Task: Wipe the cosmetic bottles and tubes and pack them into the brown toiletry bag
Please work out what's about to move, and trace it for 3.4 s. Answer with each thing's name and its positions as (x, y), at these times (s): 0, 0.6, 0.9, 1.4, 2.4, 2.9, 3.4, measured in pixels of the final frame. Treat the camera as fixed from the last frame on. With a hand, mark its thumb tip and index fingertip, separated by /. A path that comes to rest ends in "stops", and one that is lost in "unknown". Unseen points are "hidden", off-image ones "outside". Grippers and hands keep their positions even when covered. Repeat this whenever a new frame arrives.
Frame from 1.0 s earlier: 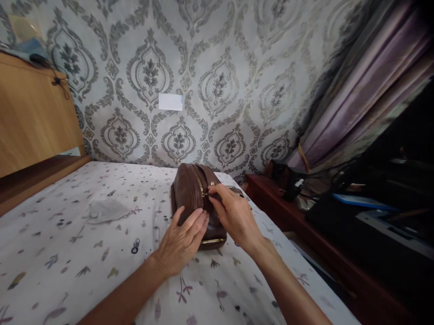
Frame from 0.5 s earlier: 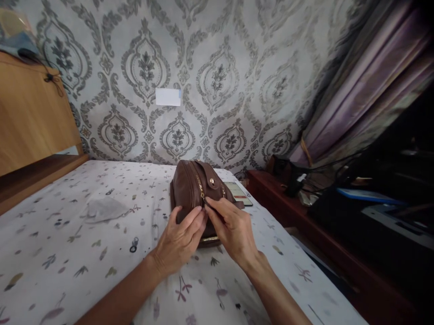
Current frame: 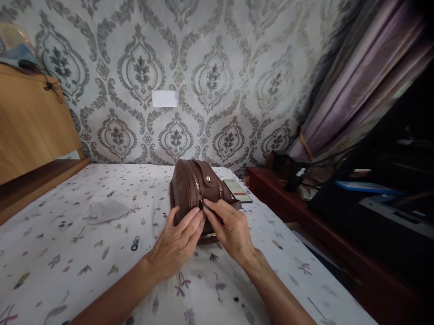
right hand: (208, 207)/(201, 202) (207, 208)/(200, 202) (206, 208)/(199, 201) (240, 201)/(232, 191) (230, 195)/(224, 207) (225, 198)/(223, 203) (214, 195)/(208, 184)

